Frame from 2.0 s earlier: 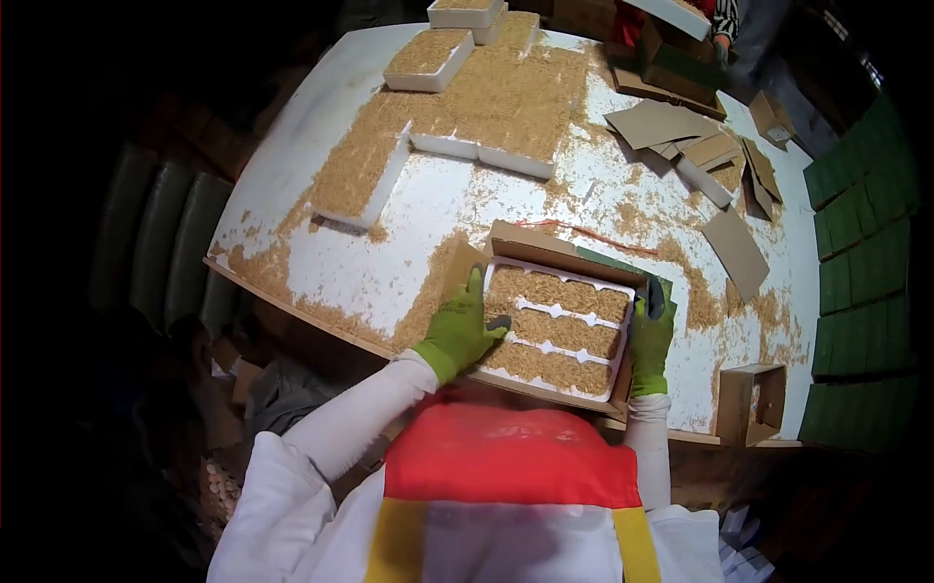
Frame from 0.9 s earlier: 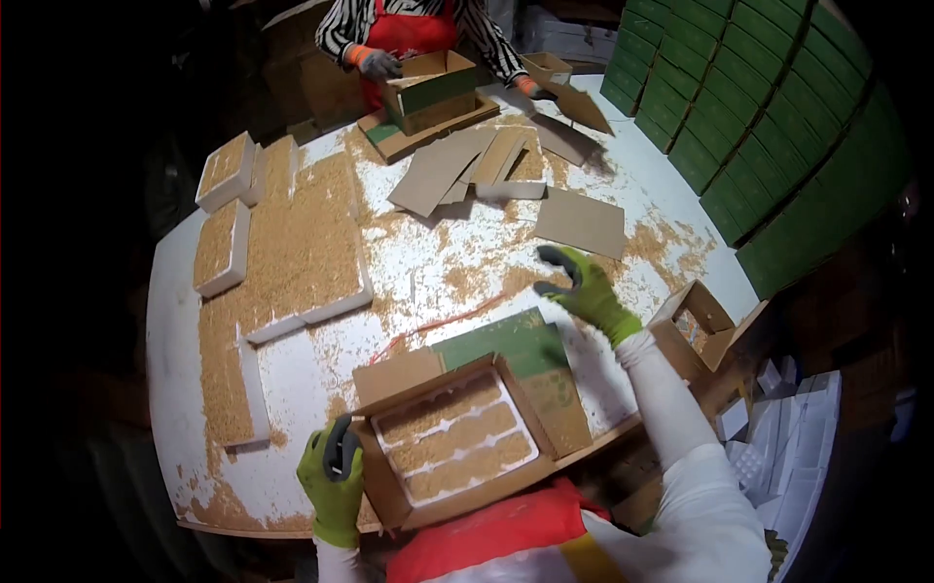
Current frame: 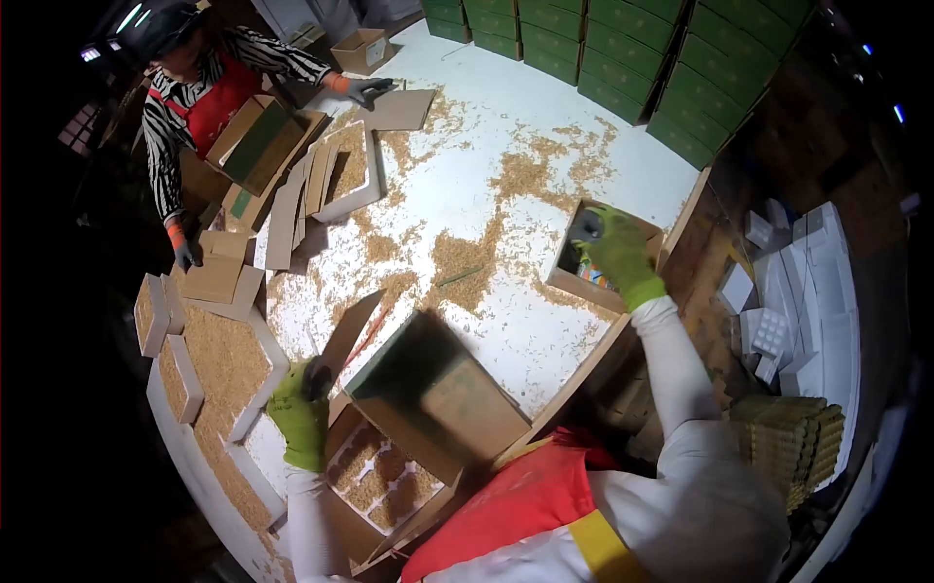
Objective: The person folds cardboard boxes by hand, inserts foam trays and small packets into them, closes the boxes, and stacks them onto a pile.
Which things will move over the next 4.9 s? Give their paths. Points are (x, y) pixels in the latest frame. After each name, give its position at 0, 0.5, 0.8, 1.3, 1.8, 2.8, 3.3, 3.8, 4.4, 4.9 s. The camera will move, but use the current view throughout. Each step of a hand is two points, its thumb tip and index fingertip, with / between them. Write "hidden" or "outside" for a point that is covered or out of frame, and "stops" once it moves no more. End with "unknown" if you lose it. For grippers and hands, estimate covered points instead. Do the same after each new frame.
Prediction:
green and brown cardboard box: (391, 461) (391, 461) (391, 461) (391, 461) (384, 471) (353, 451) (309, 436) (362, 315) (458, 253) (458, 253)
cardboard liner sheet: (347, 335) (308, 372) (293, 437) (359, 502) (369, 484) (341, 462) (305, 432) (378, 306) (480, 244) (480, 244)
small colorful packet: hidden (566, 290) (434, 352) (382, 450) hidden hidden hidden hidden hidden hidden
green and brown cardboard box: (435, 391) (435, 391) (435, 391) (435, 391) (435, 391) (435, 391) (435, 391) (435, 391) (435, 391) (346, 464)
left hand: (323, 373)/(317, 361) (295, 432)/(283, 411) (294, 481)/(275, 463) (387, 533)/(373, 507) (368, 515)/(362, 512) (317, 491)/(339, 466) (311, 498)/(330, 473) (334, 367)/(357, 349) (385, 350)/(365, 332) (354, 542)/(317, 532)
right hand: (574, 234)/(589, 223) (573, 285)/(579, 275) (445, 387)/(447, 374) (419, 429)/(410, 414) (407, 465)/(396, 443) (372, 419)/(361, 370) (366, 315)/(375, 282) (457, 178)/(448, 180) (466, 389)/(465, 367) (415, 465)/(435, 429)

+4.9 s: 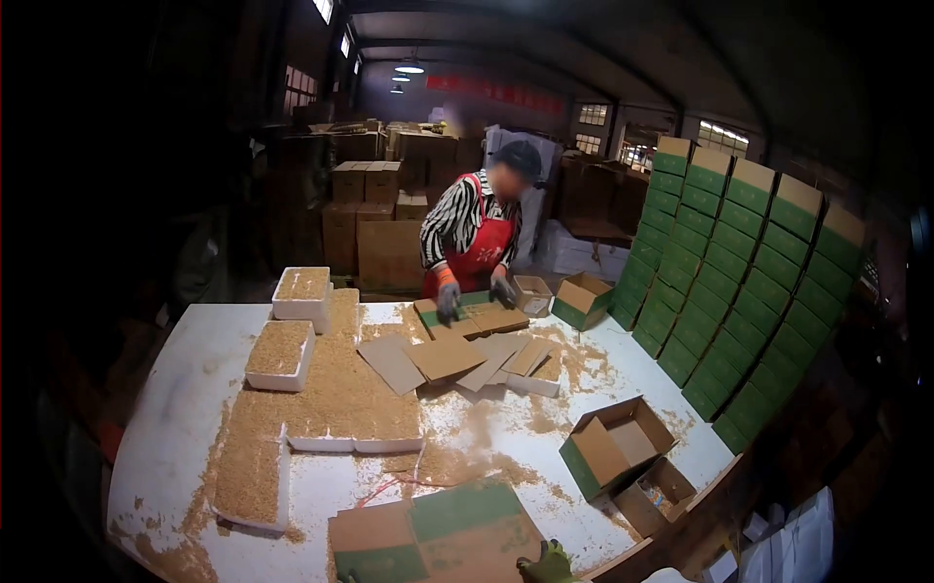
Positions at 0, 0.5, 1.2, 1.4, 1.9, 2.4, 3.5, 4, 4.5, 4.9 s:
green and brown cardboard box: (435, 539) (436, 543) (449, 534) (451, 526) (438, 533) (446, 545) (440, 549) (445, 543) outside outside
foam tray filled with husks: (251, 478) (251, 478) (251, 478) (251, 478) (251, 478) (251, 478) (253, 482) (339, 487) (458, 536) (462, 547)
left hand: outside/(349, 572) (363, 537)/(367, 510) outside/(423, 552) (427, 572)/(436, 548) (417, 539)/(406, 512) (419, 547)/(368, 530) (243, 494)/(236, 519) (282, 524)/(296, 512) (383, 555)/(380, 540) (376, 568)/(368, 550)
right hand: (517, 560)/(545, 542) (506, 522)/(496, 493) (426, 486)/(428, 473) (422, 488)/(414, 461) (463, 537)/(440, 497) (502, 486)/(517, 494) (488, 499)/(486, 486) (496, 488)/(499, 470) (514, 536)/(522, 496) (514, 551)/(526, 511)

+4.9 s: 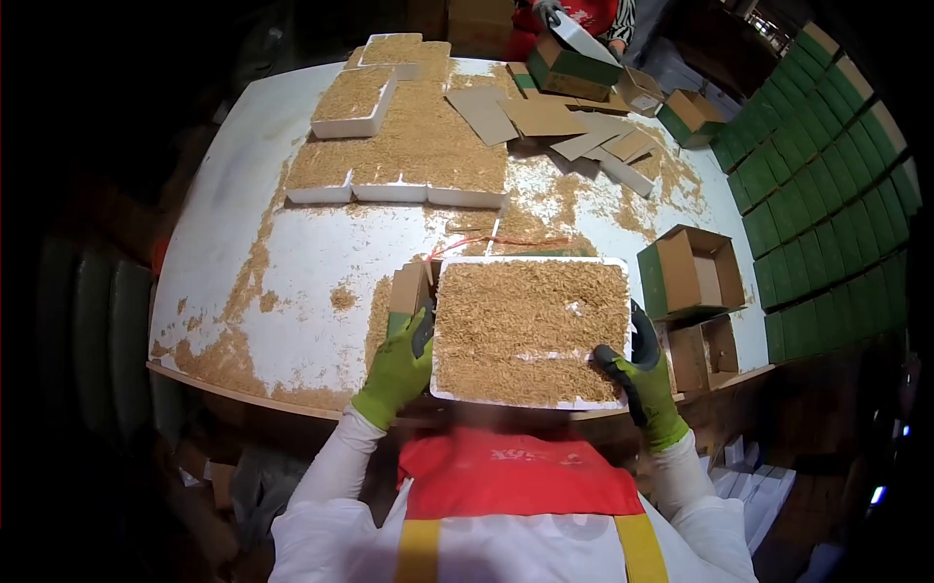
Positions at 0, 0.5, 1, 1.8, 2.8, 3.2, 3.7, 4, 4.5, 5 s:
green and brown cardboard box: (518, 412) (506, 339) stops
foam tray filled with husks: (531, 331) (508, 342) (512, 340) (502, 345) (502, 345) (502, 345) (502, 345) (502, 345) hidden hidden
cardboard liner sheet: hidden hidden hidden (589, 149) (476, 220) (482, 241) (456, 240) (486, 254) (544, 345) (515, 336)
small colorful packets: hidden hidden hidden (724, 338) (688, 308) (542, 340) (518, 323) (517, 333) hidden hidden
left hand: (429, 343)/(425, 318) (438, 357)/(424, 305) (440, 342)/(425, 298) (570, 172)/(576, 159) (386, 242)/(395, 211) (372, 272)/(373, 235) (347, 288)/(342, 258) (374, 291)/(375, 264) (474, 372)/(475, 366) (474, 384)/(477, 380)
right hand: (601, 350)/(621, 304) (561, 358)/(580, 342) (467, 379)/(452, 356) (728, 358)/(735, 345) (702, 322)/(690, 309) (550, 352)/(539, 323) (533, 322)/(536, 319) (544, 334)/(559, 325) (715, 346)/(722, 356) (607, 326)/(610, 301)

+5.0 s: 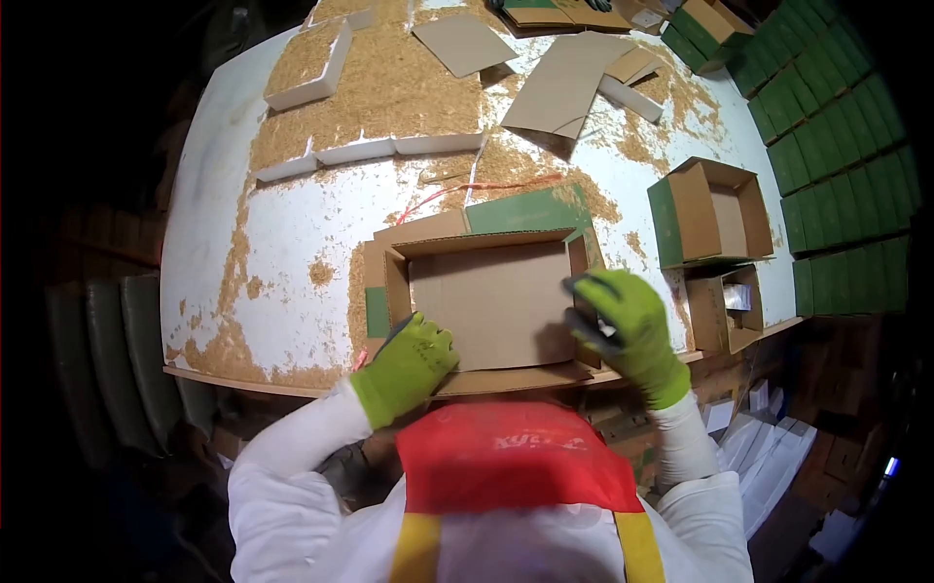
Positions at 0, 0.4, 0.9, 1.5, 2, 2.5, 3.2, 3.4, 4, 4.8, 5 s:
green and brown cardboard box: (711, 214) (711, 214) (711, 214) (742, 204) (709, 210) (668, 217) stops
green and brown cardboard box: (489, 309) (484, 311) (492, 288) (692, 198) (701, 206) (705, 195) (728, 197) stops
cardboard liner sheet: (490, 306) (483, 308) (501, 297) (724, 199) (722, 214) (728, 206) (749, 206) stops
green and brown cardboard box: (489, 222) (489, 222) (489, 222) (489, 222) (489, 222) (489, 222) (477, 286) (478, 295) (456, 257) (488, 276) (485, 273)
left hand: (441, 369)/(445, 363) (437, 359)/(438, 326) (428, 295)/(432, 282) (668, 204)/(657, 195) (699, 203)/(666, 196) (677, 195)/(650, 194) (420, 350)/(367, 334) (416, 388)/(373, 329) (467, 293)/(473, 229) (443, 337)/(457, 306) (427, 302)/(433, 270)
right hand: (588, 307)/(587, 278) (530, 335)/(526, 306) (558, 298)/(581, 262) (769, 230)/(756, 235) (734, 258)/(734, 254) (750, 235)/(739, 231) (545, 328)/(587, 308) (565, 329)/(590, 315) (544, 246)/(540, 202) (451, 215)/(434, 176) (586, 304)/(594, 200)

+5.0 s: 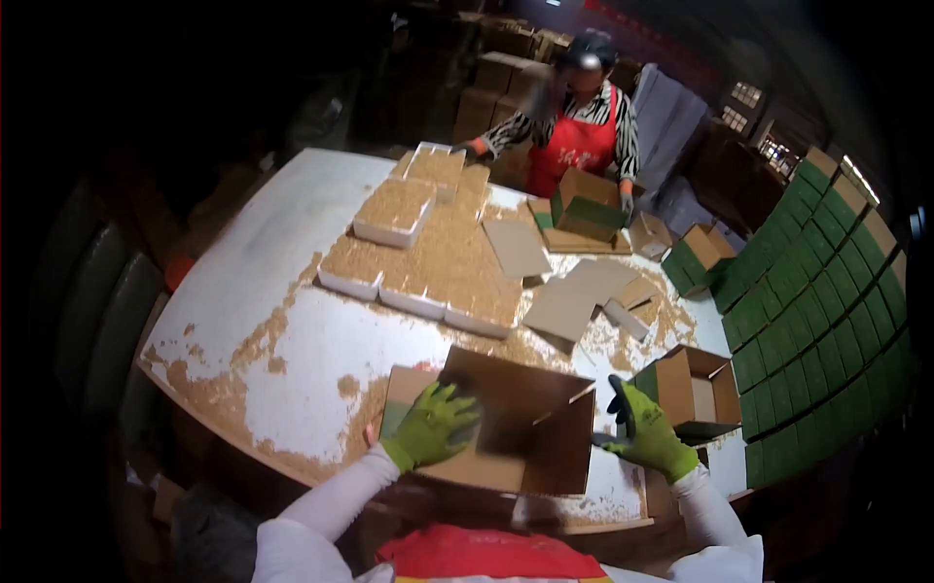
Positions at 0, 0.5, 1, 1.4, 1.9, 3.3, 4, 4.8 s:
green and brown cardboard box: (511, 426) (503, 419) (514, 447) (461, 421) (463, 428) (458, 483) (509, 426) (500, 430)
foam tray filled with husks: (483, 303) (483, 303) (483, 303) (483, 303) (482, 298) (501, 426) (496, 428) (513, 430)
cardboard liner sheet: hidden (561, 299) (561, 299) (561, 299) (561, 299) (561, 299) (561, 299) (586, 296)
small colorful packet: hidden hidden hidden hidden hidden hidden (699, 455) (683, 478)
left hand: (466, 434)/(480, 413) (473, 407)/(477, 382) (486, 433)/(454, 394) (409, 410)/(409, 404) (416, 427)/(408, 413) (439, 402)/(446, 392) (473, 358)/(465, 325) (555, 298)/(566, 285)
right hand: (588, 446)/(604, 384) (566, 358)/(573, 334) (588, 410)/(586, 449) (520, 480)/(534, 439) (498, 318)/(519, 316) (551, 403)/(549, 391) (526, 439)/(526, 421) (685, 479)/(692, 488)

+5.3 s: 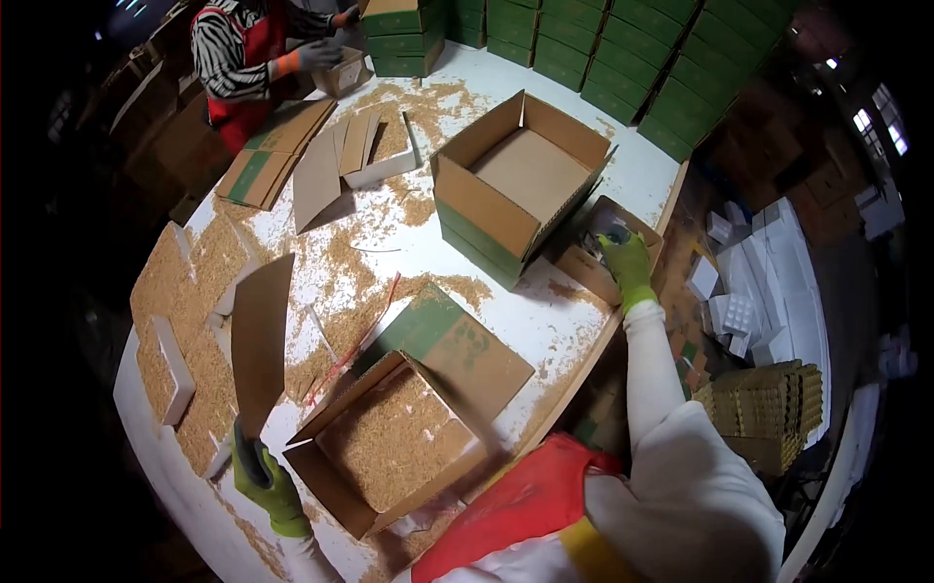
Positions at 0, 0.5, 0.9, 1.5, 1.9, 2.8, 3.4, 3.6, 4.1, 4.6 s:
green and brown cardboard box: (387, 442) (387, 442) (387, 442) (383, 432) (374, 367) (531, 148) stops
cardboard liner sheet: (261, 344) (301, 417) (385, 458) (389, 436) (363, 399) (551, 141) stops
small colorful packet: (607, 236) (469, 318) hidden hidden hidden hidden hidden hidden hidden hidden
green and brown cardboard box: (452, 353) (452, 353) (452, 353) (452, 353) (452, 353) (452, 353) (395, 423) (389, 452) (399, 439) (388, 460)
left hand: (256, 448)/(237, 422) (289, 521)/(275, 499) (393, 527)/(391, 523) (372, 471)/(336, 455) (328, 433)/(350, 404) (479, 226)/(469, 224) (398, 532)/(351, 524) (319, 557)/(299, 538) (386, 511)/(356, 501) (374, 516)/(354, 490)
right hand: (605, 231)/(615, 227) (492, 366)/(483, 347) (428, 463)/(404, 453) (417, 425)/(436, 364) (460, 337)/(439, 272) (618, 156)/(599, 148) (477, 422)/(484, 386) (446, 472)/(463, 425) (357, 409)/(348, 377) (321, 452)/(299, 430)

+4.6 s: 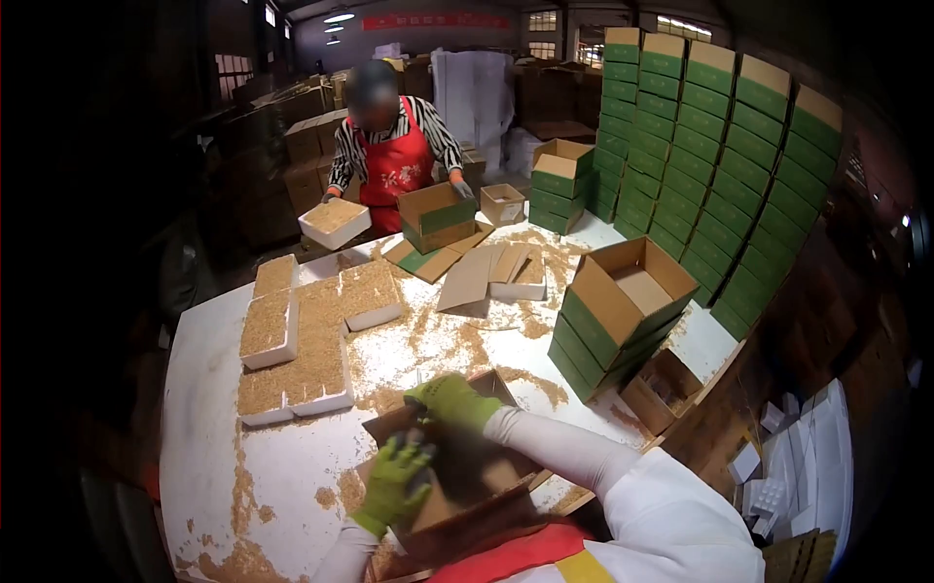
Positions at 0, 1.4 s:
green and brown cardboard box: (452, 466) (372, 430)
left hand: (430, 486)/(431, 457) (425, 494)/(370, 459)
right hand: (421, 424)/(413, 403) (514, 422)/(508, 424)

